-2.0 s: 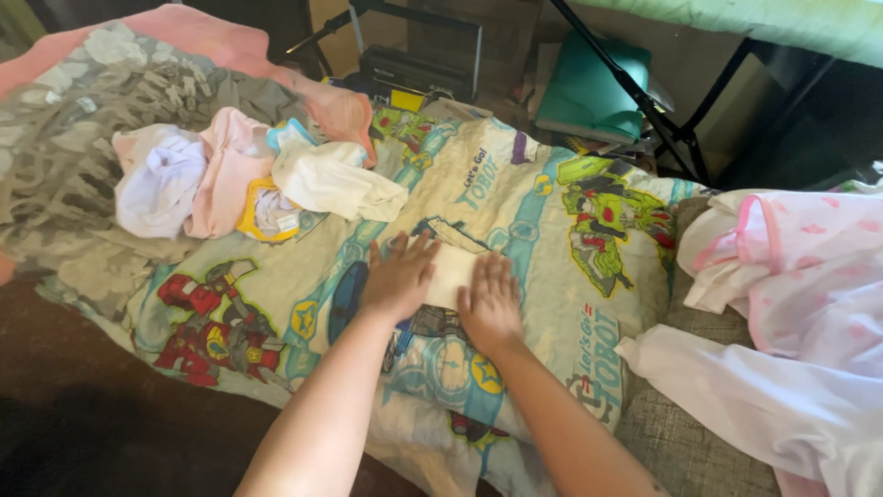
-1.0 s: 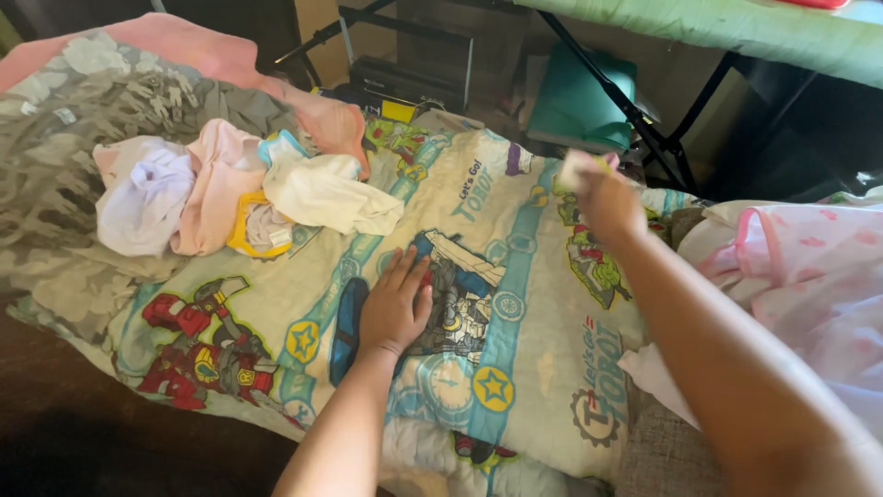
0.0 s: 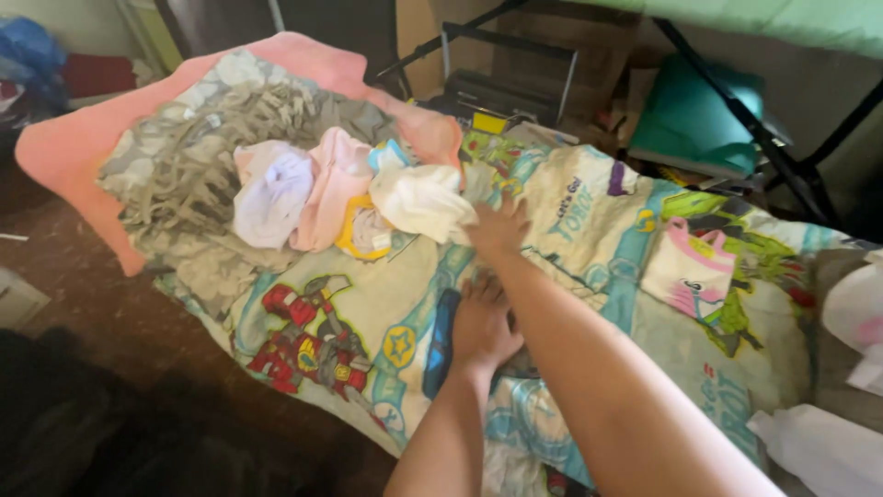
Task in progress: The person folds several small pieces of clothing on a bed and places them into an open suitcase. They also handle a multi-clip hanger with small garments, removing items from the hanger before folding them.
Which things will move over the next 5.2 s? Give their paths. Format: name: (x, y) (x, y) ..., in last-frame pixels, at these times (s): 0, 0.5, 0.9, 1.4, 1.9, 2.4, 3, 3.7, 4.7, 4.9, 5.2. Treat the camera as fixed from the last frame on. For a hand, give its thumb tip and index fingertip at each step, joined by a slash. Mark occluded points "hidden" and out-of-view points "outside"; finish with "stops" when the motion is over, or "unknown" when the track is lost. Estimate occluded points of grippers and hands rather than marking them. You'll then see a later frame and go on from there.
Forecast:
white tank top with blue trim: (418, 197) (529, 268) (553, 301) (603, 260) (614, 195) (612, 154) (615, 262) (514, 237) (660, 276) (647, 273) (640, 255)
left hand: (520, 312)/(516, 282) (536, 317)/(520, 272) (507, 250)/(497, 241) (488, 134)/(477, 140) (541, 83)/(537, 75) outside (460, 186)/(471, 183) (456, 79)/(454, 75) (567, 355)/(563, 308) (553, 327)/(559, 318) (530, 295)/(523, 259)
right hand: (465, 224)/(484, 190) (623, 286)/(631, 273) (661, 333)/(649, 272) (862, 175)/(827, 159) (869, 140)/(859, 185) outside (853, 174)/(837, 188) (727, 179)/(735, 173) (875, 60)/(852, 58) (861, 93)/(818, 85) (874, 101)/(850, 89)

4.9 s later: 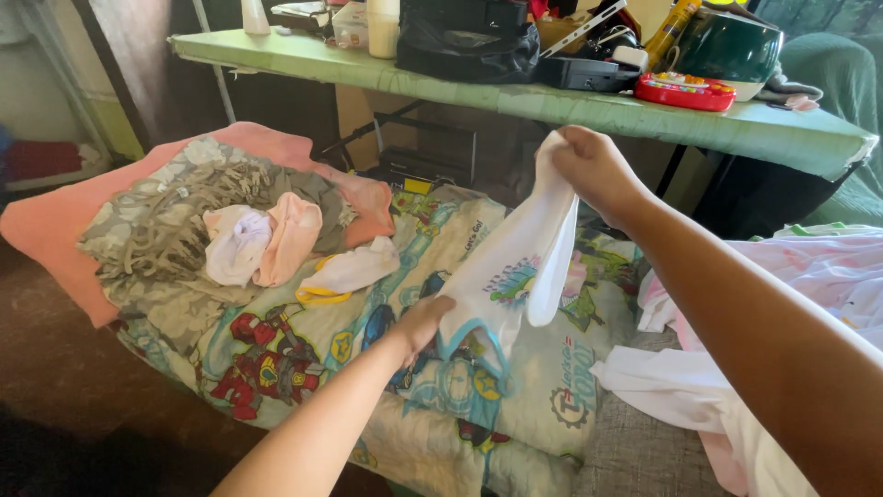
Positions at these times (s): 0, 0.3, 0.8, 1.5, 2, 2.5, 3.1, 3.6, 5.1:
white tank top with blue trim: (513, 269) (509, 258) (487, 257) (475, 297) (462, 348) (466, 345) (468, 345) (474, 342) (471, 332)
left hand: (453, 305)/(461, 305) (438, 289)/(434, 267) (425, 217)/(420, 176) (374, 295)/(377, 291) (363, 384)/(364, 354) (428, 411)/(434, 383) (411, 382)/(410, 373) (405, 344)/(403, 336) (394, 320)/(391, 318)
right hand: (553, 157)/(542, 154) (555, 160)/(551, 155) (581, 184)/(581, 179) (579, 305)/(574, 297) (553, 412)/(548, 402) (554, 406)/(546, 398) (556, 419)/(547, 410) (551, 401)/(545, 394) (551, 330)/(560, 334)

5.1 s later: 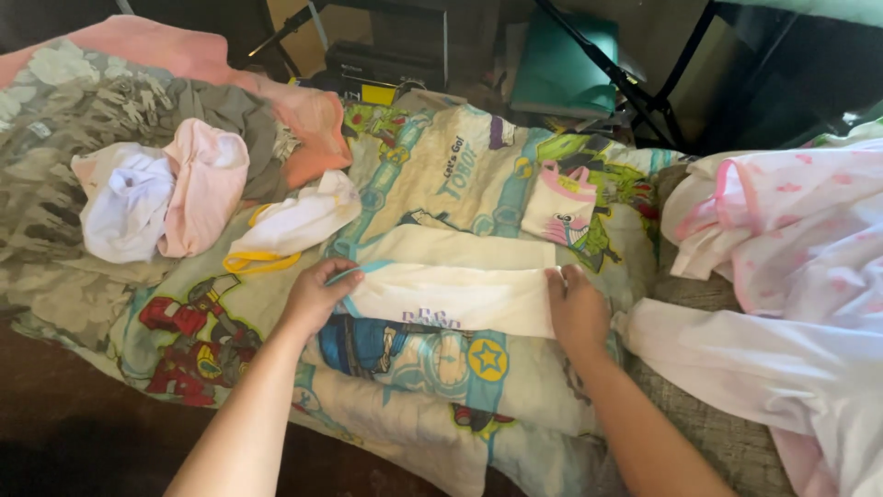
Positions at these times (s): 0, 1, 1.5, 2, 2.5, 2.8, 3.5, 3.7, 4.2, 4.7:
white tank top with blue trim: (455, 280) (462, 279) (468, 283) (452, 275) (454, 279) (459, 276) (471, 280) (477, 274) (462, 274) (458, 289)
left hand: (360, 274)/(357, 271) (395, 255)/(377, 261) (423, 257)/(424, 246) (412, 279)/(412, 250) (396, 258)/(396, 260) (414, 257)/(405, 258) (406, 235)/(392, 223) (419, 232)/(401, 208) (416, 235)/(407, 224) (382, 263)/(388, 254)
right hand: (552, 271)/(562, 273) (546, 270)/(556, 279) (523, 272)/(535, 245) (487, 306)/(493, 269) (506, 306)/(513, 269) (507, 305)/(513, 268) (530, 266)/(546, 251) (544, 246)/(550, 236) (543, 252)/(552, 246) (551, 296)/(546, 285)

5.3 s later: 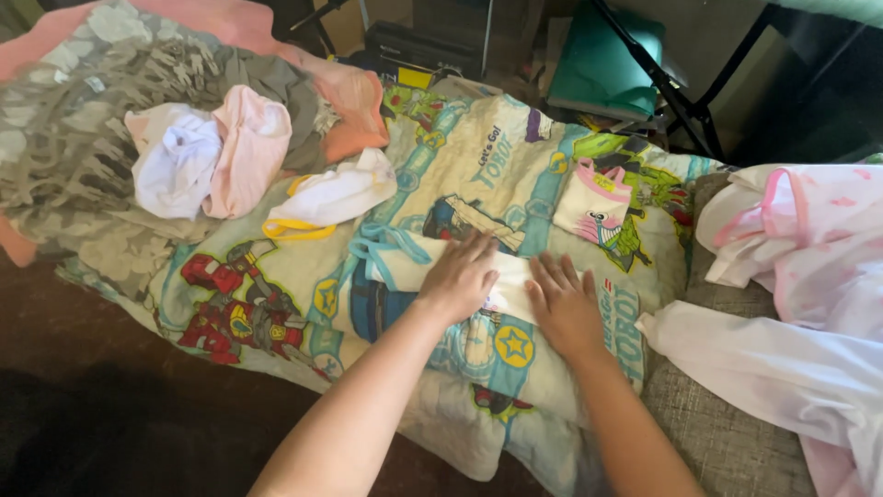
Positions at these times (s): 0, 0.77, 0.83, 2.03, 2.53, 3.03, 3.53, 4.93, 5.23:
white tank top with blue trim: (476, 279) (490, 286) (495, 287) (453, 275) (447, 264) (467, 275) (499, 224) (606, 190) (602, 203)
left hand: (495, 268)/(491, 238) (446, 252)/(432, 216) (476, 260)/(467, 225) (416, 208)/(450, 220) (420, 237)/(415, 218) (428, 249)/(429, 219) (432, 250)/(422, 215) (438, 260)/(427, 229) (351, 236)/(348, 235)
right hand: (532, 284)/(534, 253) (590, 269)/(596, 272) (591, 268)/(592, 279) (431, 225)/(432, 222) (445, 311)/(446, 263) (499, 265)/(519, 250) (521, 209)/(542, 212) (563, 205)/(579, 178) (473, 206)/(485, 162)

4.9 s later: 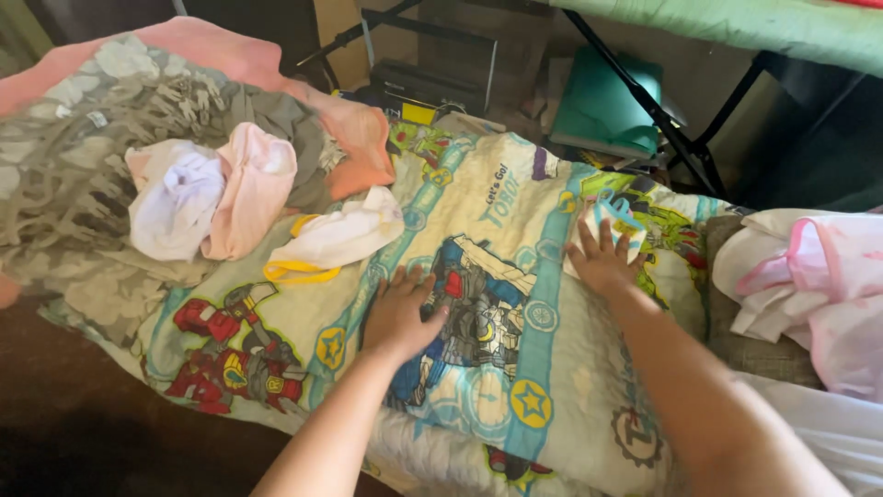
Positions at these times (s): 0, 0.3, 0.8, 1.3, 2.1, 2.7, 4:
white tank top with yellow trim: (335, 236) (335, 236) (326, 237) (428, 280) (461, 284) hidden (274, 293)
lavender-white baby T-shirt: (174, 200) (174, 200) (174, 200) (174, 200) (372, 192) (325, 223) (428, 335)
pale pink small garment: (250, 189) (250, 189) (250, 189) (250, 189) (267, 224) hidden hidden
left hand: (440, 304)/(429, 271) (351, 279)/(348, 277) (338, 292)/(332, 281) (229, 237)/(169, 244) (355, 163)/(340, 117) (347, 80)/outside (421, 327)/(432, 286)
right hand: (567, 246)/(583, 219) (476, 247)/(489, 204) (365, 237)/(364, 215) (473, 322)/(472, 295) (501, 271)/(491, 264) (399, 175)/(426, 88) (445, 308)/(449, 292)

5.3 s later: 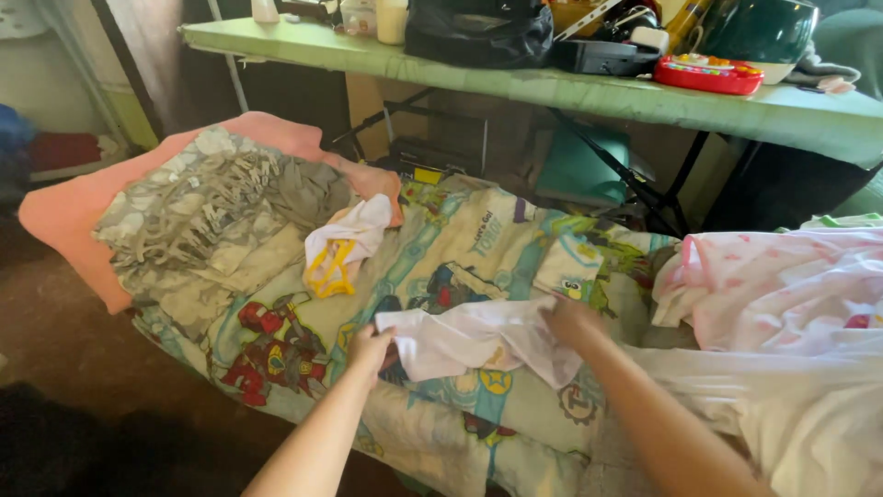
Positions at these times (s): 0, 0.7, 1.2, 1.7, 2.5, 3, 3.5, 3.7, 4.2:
lavender-white baby T-shirt: (476, 338) (491, 327) (485, 273) (447, 265) (477, 332) (478, 340) (472, 329) (470, 326) (466, 317)
left hand: (396, 326)/(395, 321) (424, 324)/(429, 317) (403, 256)/(401, 243) (380, 184)/(378, 164) (391, 322)/(391, 317) (409, 272)/(391, 279) (400, 266)/(392, 262) (415, 304)/(412, 296) (428, 374)/(433, 361)
right hand: (548, 303)/(556, 308) (554, 275)/(564, 244) (592, 214)/(593, 201) (581, 205)/(591, 197) (550, 326)/(558, 326) (546, 261)/(551, 265) (543, 267)/(553, 262) (528, 293)/(529, 287) (518, 386)/(505, 363)

